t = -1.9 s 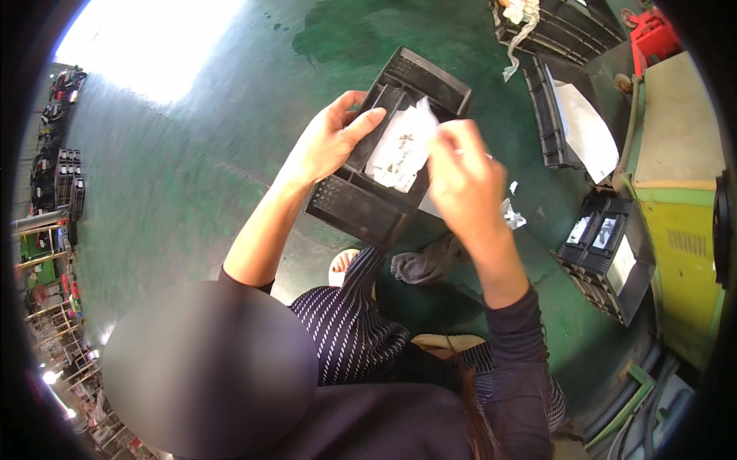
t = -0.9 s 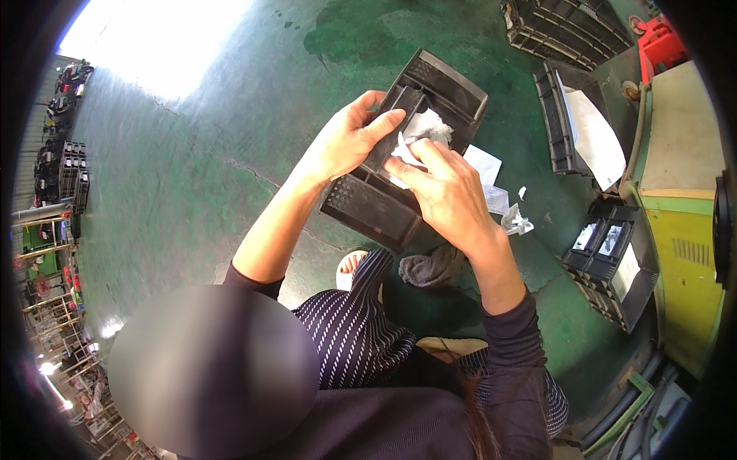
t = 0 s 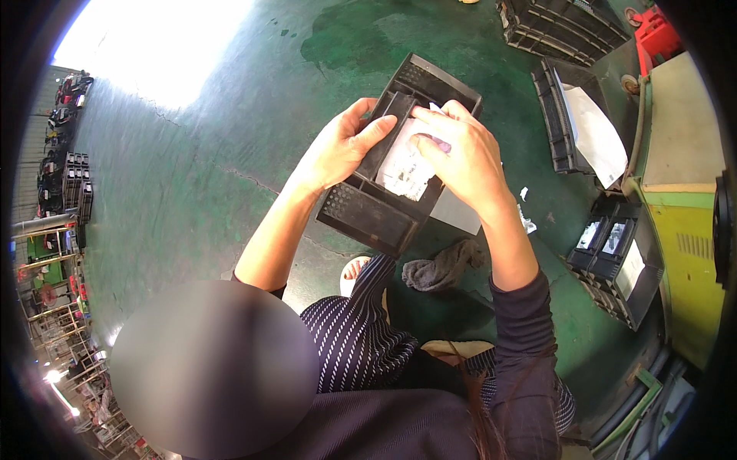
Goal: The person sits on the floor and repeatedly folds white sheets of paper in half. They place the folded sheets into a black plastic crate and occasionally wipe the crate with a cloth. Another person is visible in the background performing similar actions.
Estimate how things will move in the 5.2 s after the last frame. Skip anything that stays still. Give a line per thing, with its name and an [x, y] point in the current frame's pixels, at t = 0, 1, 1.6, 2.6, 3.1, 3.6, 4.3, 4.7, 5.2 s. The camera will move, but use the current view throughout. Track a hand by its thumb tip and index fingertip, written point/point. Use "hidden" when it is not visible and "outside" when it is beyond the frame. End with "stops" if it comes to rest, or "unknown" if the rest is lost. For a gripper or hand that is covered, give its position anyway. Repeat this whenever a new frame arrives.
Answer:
black plastic crate: [400, 155] [427, 90] [413, 47] [432, 36] stops
small white paper label: [435, 138] [540, 217] [498, 205] [514, 217] [524, 224] stops
folded white printed sheet: [456, 212] [456, 212] [456, 212] [536, 161] [584, 188] [588, 187] [699, 235] [606, 213] [533, 217]
left hand: [391, 118]/[391, 112] [432, 43]/[411, 33] [431, 67]/[429, 49] [485, 139]/[486, 135] [522, 192]/[527, 168] [516, 174]/[525, 170] [396, 59]/[406, 63] [445, 72]/[426, 82] [507, 152]/[497, 151]
right hand: [421, 137]/[418, 114] [552, 200]/[553, 202] [505, 212]/[504, 204] [527, 221]/[528, 223] [550, 174]/[532, 177] [532, 174]/[527, 170] [624, 212]/[622, 210] [588, 180]/[604, 176] [499, 169]/[495, 157]

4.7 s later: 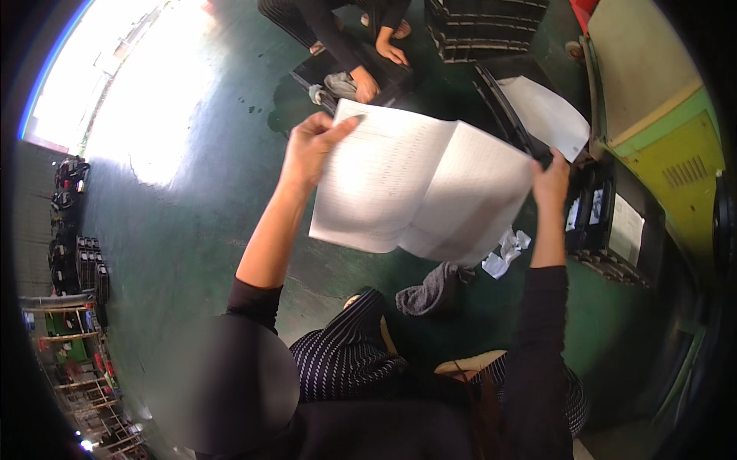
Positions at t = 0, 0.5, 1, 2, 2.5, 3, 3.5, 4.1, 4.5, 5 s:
folded white printed sheet: [424, 186] [411, 222] [419, 220] [388, 231] [431, 230] [436, 216] [456, 170] [419, 191] [460, 174] [437, 194]
folded white printed sheet: hidden [444, 253] [471, 188] [430, 226] [420, 237] [402, 255] stops
left hand: [352, 121]/[341, 134] [437, 167]/[433, 168] [441, 177]/[437, 177] [384, 207]/[387, 196] [392, 186]/[383, 149] [441, 163]/[437, 151] [410, 170]/[411, 160] [350, 178]/[349, 175] [368, 179]/[372, 176] [326, 160]/[329, 159]
right hand: [538, 160]/[554, 150] [431, 184]/[433, 174] [460, 175]/[441, 180] [434, 154]/[433, 182] [455, 195]/[460, 197] [454, 152]/[464, 135] [480, 119]/[486, 121] [521, 141]/[522, 141] [391, 190]/[399, 183] [474, 168]/[479, 169]

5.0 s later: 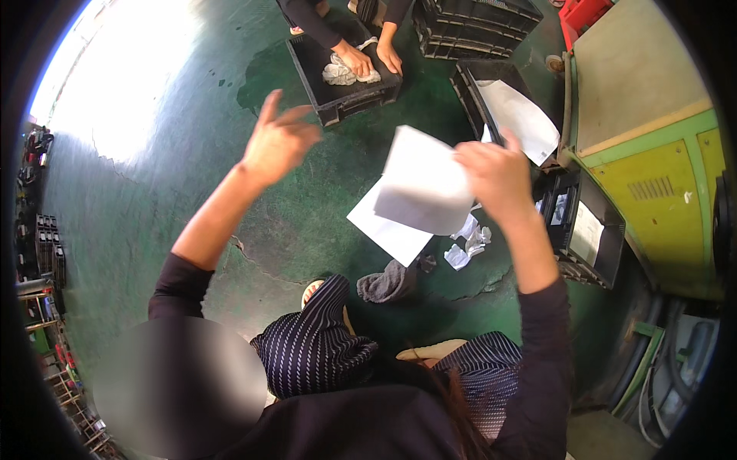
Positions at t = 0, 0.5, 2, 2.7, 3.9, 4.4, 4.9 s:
folded white printed sheet: [424, 182] [422, 153] [449, 212] [454, 213] [402, 175] [406, 163] [419, 143]
left hand: [310, 137]/[312, 137] [396, 123]/[392, 130] [417, 170]/[429, 151] [423, 144]/[422, 126] [432, 131]/[423, 122] [368, 93]/[351, 80] [350, 105]/[367, 69]
right hand: [459, 161]/[463, 162] [485, 112]/[486, 90] [431, 160]/[423, 151] [611, 163]/[603, 129] [447, 140]/[468, 142] [540, 151]/[545, 156] [563, 130]/[561, 137]

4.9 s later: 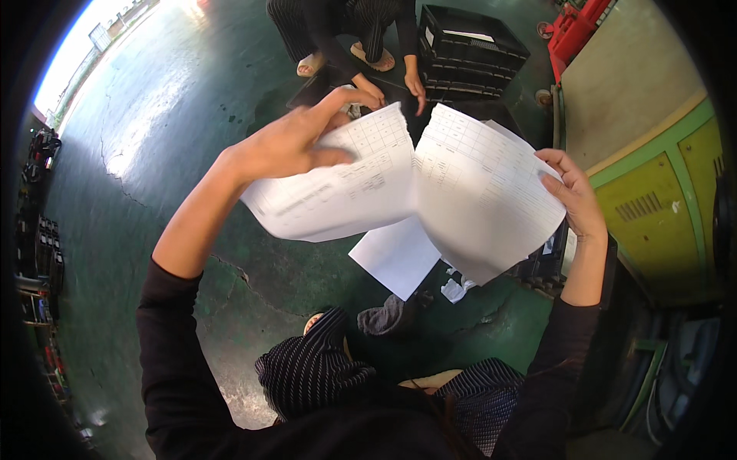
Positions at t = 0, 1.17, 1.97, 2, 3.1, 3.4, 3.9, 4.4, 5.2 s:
folded white printed sheet: [415, 184] [422, 172] [422, 148] [422, 146] [423, 155] [424, 165] [429, 164] [461, 141] [506, 152]
left hand: [355, 150]/[370, 118] [272, 138]/[285, 121] [298, 121]/[291, 81] [297, 121]/[289, 82] [299, 131]/[288, 92] [295, 125]/[288, 95] [279, 129]/[268, 92] [425, 205]/[437, 162] [467, 146]/[450, 126]
right hand: [542, 164]/[542, 170] [556, 188]/[563, 165] [543, 187]/[555, 162] [544, 187]/[555, 162] [543, 192]/[555, 171] [543, 193]/[555, 170] [545, 203]/[562, 176] [440, 197]/[445, 160] [463, 278]/[469, 268]

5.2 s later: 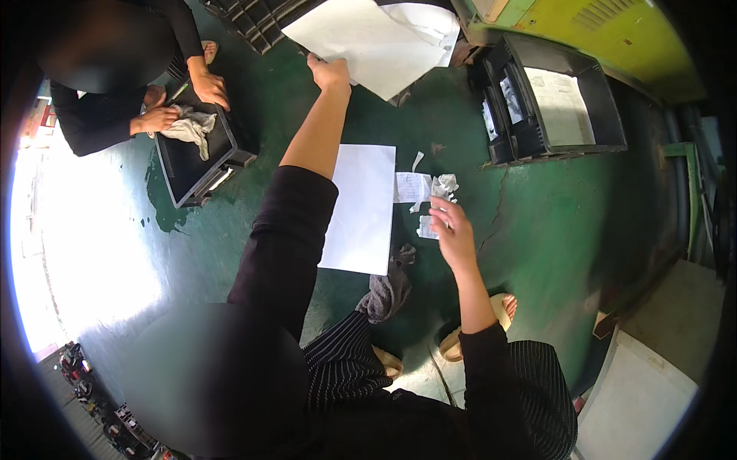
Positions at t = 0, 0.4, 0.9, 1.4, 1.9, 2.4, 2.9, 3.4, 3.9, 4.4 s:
folded white printed sheet: [368, 44] [347, 62] stops
folded white printed sheet: [355, 209] [352, 207] [349, 211] [259, 270] [248, 289] [255, 320] [255, 312] [263, 320] [264, 318] [354, 128]
left hand: [343, 60]/[311, 54] [306, 123]/[294, 112] [310, 188]/[315, 188] [286, 242]/[283, 242] [238, 275]/[237, 270] [235, 294]/[237, 280] [218, 286]/[220, 271] [218, 287]/[218, 275] [215, 285]/[215, 275] [224, 211]/[233, 183]
right hand: [433, 217]/[434, 200] [387, 226]/[397, 227] [412, 227]/[424, 200] [295, 237]/[300, 230] [336, 168]/[340, 168] [215, 274]/[185, 233] [222, 273]/[224, 257] [191, 270]/[192, 244] [159, 108]/[188, 87] unknown

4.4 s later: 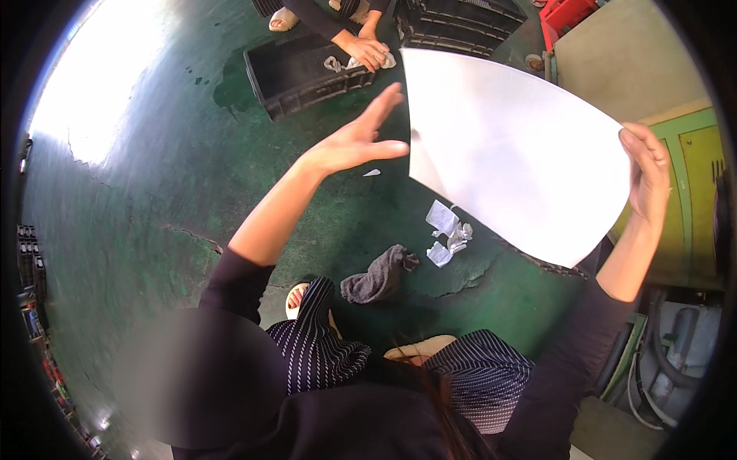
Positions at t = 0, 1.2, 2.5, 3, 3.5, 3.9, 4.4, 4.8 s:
folded white printed sheet: [512, 149] [405, 186] [415, 162] [373, 174] [419, 192] [389, 181] [395, 187] [400, 173]
left hand: [396, 123]/[403, 114] [405, 174]/[415, 166] [395, 170]/[396, 165] [352, 133]/[336, 64] [432, 141]/[427, 126] [419, 125]/[418, 115] [423, 131]/[429, 123] [378, 102]/[375, 94]
right hand: [625, 137]/[619, 128] [446, 153]/[420, 166] [398, 171]/[418, 166] [485, 165]/[492, 156] [468, 135]/[472, 121] [446, 138]/[453, 131] [448, 136]/[454, 131] [520, 146]/[524, 153]

